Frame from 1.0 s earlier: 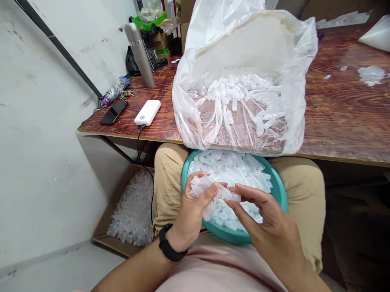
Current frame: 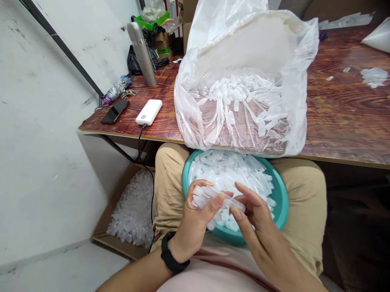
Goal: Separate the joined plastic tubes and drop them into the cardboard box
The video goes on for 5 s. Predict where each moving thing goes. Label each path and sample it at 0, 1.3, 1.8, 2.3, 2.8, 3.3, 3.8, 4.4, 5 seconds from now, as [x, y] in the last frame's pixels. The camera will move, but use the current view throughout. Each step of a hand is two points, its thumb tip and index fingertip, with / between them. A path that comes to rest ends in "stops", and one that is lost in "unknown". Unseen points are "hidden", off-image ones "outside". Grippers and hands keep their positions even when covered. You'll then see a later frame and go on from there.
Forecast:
bunch of translucent plastic tubes: [211, 198] [127, 194] hidden hidden hidden hidden hidden hidden hidden
bunch of translucent plastic tubes: hidden hidden hidden [222, 188] [206, 191] [203, 191] [215, 202] [202, 192] [203, 194]
left hand: [221, 197]/[210, 189] [135, 188]/[125, 186] [227, 179]/[230, 177] [226, 194]/[227, 186] [214, 194]/[211, 185] [207, 194]/[209, 185] [220, 208]/[223, 199] [202, 197]/[201, 189] [203, 201]/[203, 192]
right hand: [240, 206]/[233, 184] [219, 212]/[210, 204] [222, 213]/[207, 209] [237, 199]/[229, 190] [226, 217]/[213, 208] [231, 217]/[210, 208] [230, 197]/[221, 190] [220, 189]/[209, 180] [217, 198]/[208, 185]

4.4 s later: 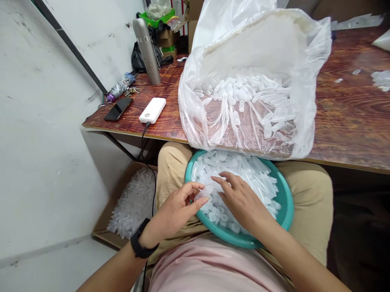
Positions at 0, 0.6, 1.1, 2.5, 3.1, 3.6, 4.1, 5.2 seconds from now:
bunch of translucent plastic tubes: [206, 192] [207, 194] [217, 211] [216, 180] [218, 174] [232, 195] [233, 207] [210, 176]
left hand: [206, 198]/[204, 189] [207, 202]/[207, 193] [218, 214]/[221, 207] [211, 185]/[221, 181] [224, 178]/[216, 172] [222, 196]/[229, 190] [223, 210]/[230, 205] [203, 183]/[215, 179]
right hand: [223, 191]/[212, 181] [220, 199]/[212, 186] [231, 215]/[220, 202] [231, 200]/[224, 191] [228, 202]/[217, 199] [249, 200]/[240, 185] [250, 219]/[234, 198] [227, 203]/[218, 192]

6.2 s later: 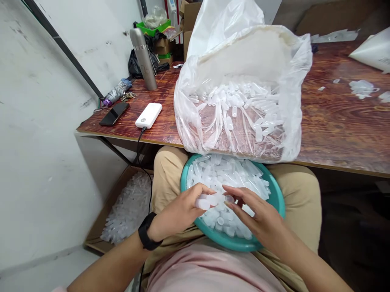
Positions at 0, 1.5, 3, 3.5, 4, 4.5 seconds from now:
bunch of translucent plastic tubes: [208, 200] [222, 221] [216, 209] [219, 222] [216, 226] [219, 230]
left hand: [210, 204]/[215, 195] [213, 214]/[220, 211] [207, 204]/[221, 204] [218, 217]/[227, 210] [227, 234]/[224, 226] [217, 225]/[226, 218]
right hand: [229, 202]/[222, 188] [233, 216]/[223, 202] [237, 214]/[226, 203] [242, 227]/[231, 208] [246, 230]/[232, 220] [247, 232]/[239, 218]

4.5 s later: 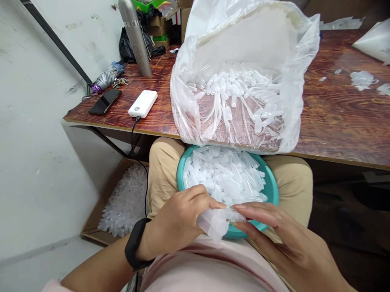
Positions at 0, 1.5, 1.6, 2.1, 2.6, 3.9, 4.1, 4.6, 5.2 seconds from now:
bunch of translucent plastic tubes: [215, 221] [214, 220] [216, 225] [211, 209] [224, 180] [203, 192] [203, 192] [192, 181] [193, 189]
left hand: [213, 215]/[222, 209] [216, 215]/[220, 211] [216, 215]/[221, 212] [205, 204]/[210, 201] [223, 180]/[230, 180] [219, 198]/[220, 196] [222, 202]/[220, 184] [209, 183]/[200, 174] [216, 189]/[202, 182]
right hand: [243, 222]/[236, 209] [234, 220]/[224, 198] [234, 216]/[223, 197] [233, 202]/[223, 190] [227, 207]/[207, 200] [232, 208]/[220, 209] [233, 210]/[221, 210] [226, 200]/[217, 184] [231, 199]/[232, 185]

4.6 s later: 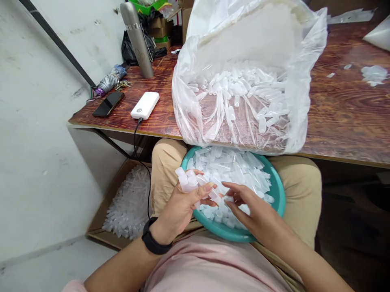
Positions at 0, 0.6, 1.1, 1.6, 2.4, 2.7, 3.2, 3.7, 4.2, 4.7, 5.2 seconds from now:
bunch of translucent plastic tubes: [195, 183] [196, 191] [192, 191] [195, 197] [184, 200] [120, 190] hidden hidden hidden hidden hidden
bunch of translucent plastic tubes: hidden hidden hidden hidden hidden hidden hidden [222, 190] [221, 201] [222, 210] [225, 210]
left hand: [213, 185]/[204, 176] [220, 191]/[205, 184] [215, 190]/[202, 184] [221, 198]/[206, 192] [203, 200]/[195, 193] [135, 182]/[122, 179] [219, 191]/[222, 187] [224, 198]/[227, 188] [224, 207]/[227, 199] [227, 214]/[227, 207] [227, 215]/[230, 209]
right hand: [230, 202]/[221, 186] [236, 202]/[237, 188] [229, 202]/[229, 192] [237, 205]/[231, 187] [218, 210]/[207, 197] [233, 203]/[225, 192] [230, 183]/[219, 177] [235, 180]/[230, 170] [238, 204]/[229, 187] [240, 216]/[230, 205] [238, 220]/[225, 194]

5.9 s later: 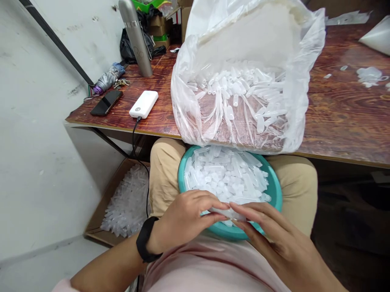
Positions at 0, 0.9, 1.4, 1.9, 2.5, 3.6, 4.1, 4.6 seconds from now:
bunch of translucent plastic tubes: [225, 213] [225, 206] [210, 172] [211, 176] [204, 188] [220, 215] [217, 210] [222, 216]
left hand: [228, 218]/[229, 210] [224, 209]/[226, 208] [209, 178]/[212, 173] [208, 180]/[212, 174] [210, 190]/[213, 182] [216, 216]/[224, 209] [216, 213]/[226, 205] [214, 214]/[228, 208]
right hand: [242, 222]/[229, 204] [235, 203]/[225, 192] [229, 186]/[221, 178] [233, 182]/[220, 176] [234, 201]/[222, 195] [234, 213]/[225, 196] [240, 217]/[229, 207] [240, 215]/[233, 200]

